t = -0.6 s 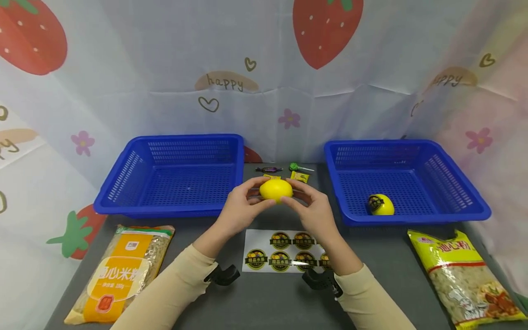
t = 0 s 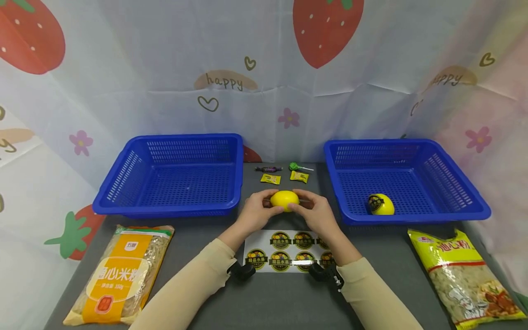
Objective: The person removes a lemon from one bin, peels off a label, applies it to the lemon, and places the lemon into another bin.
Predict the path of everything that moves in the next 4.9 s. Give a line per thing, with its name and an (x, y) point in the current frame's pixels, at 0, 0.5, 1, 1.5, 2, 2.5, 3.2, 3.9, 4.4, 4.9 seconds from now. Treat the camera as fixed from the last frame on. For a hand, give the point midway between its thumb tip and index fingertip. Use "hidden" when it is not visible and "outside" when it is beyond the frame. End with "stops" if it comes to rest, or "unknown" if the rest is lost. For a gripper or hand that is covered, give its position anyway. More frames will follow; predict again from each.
left hand: (277, 196) (279, 198) (279, 200) (278, 201) (277, 201) (275, 201) (267, 220) (273, 233) stops
right hand: (286, 194) (288, 196) (289, 196) (288, 197) (286, 197) (288, 195) (293, 209) (288, 230) (286, 231) (282, 232)

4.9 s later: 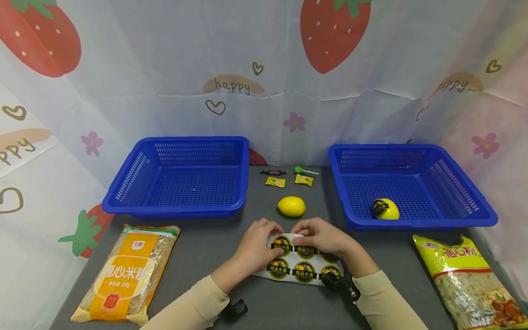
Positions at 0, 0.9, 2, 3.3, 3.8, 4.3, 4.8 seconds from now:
round black and gold sticker: hidden hidden hidden (262, 259) (263, 258) (267, 249) (264, 242)
left hand: (279, 236) (278, 235) (280, 237) (264, 253) (262, 253) (267, 246) (267, 236)
right hand: (286, 234) (286, 233) (286, 234) (290, 236) (290, 236) (285, 233) (293, 197)

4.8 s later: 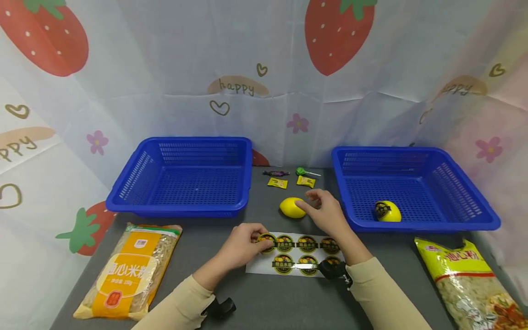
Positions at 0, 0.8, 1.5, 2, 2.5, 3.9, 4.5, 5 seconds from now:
yellow lemon: (293, 208) (291, 219) (289, 225) (289, 225) (289, 226) (287, 225) (289, 226) (293, 228)
round black and gold sticker: (266, 242) (268, 232) (272, 229) (275, 228) (278, 229) (284, 229) (289, 228) (294, 228)
left hand: (269, 237) (272, 229) (276, 226) stops
right hand: (295, 198) (283, 211) (283, 219) (282, 217) (284, 217) (285, 215) (288, 214) (292, 215)

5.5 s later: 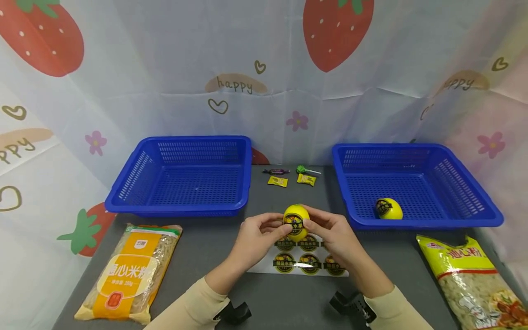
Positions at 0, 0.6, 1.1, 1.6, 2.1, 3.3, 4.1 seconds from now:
yellow lemon: (296, 223) (295, 224) (294, 223) (297, 222) (304, 223) (360, 202) (353, 178)
round black and gold sticker: (294, 225) (294, 226) (294, 223) (297, 223) (305, 224) (364, 197) (351, 172)
left hand: (284, 217) (286, 218) (285, 215) (288, 214) (294, 214) (351, 197) (332, 223)
right hand: (296, 210) (319, 200) (370, 189) (434, 180) (463, 189) (457, 204) unknown

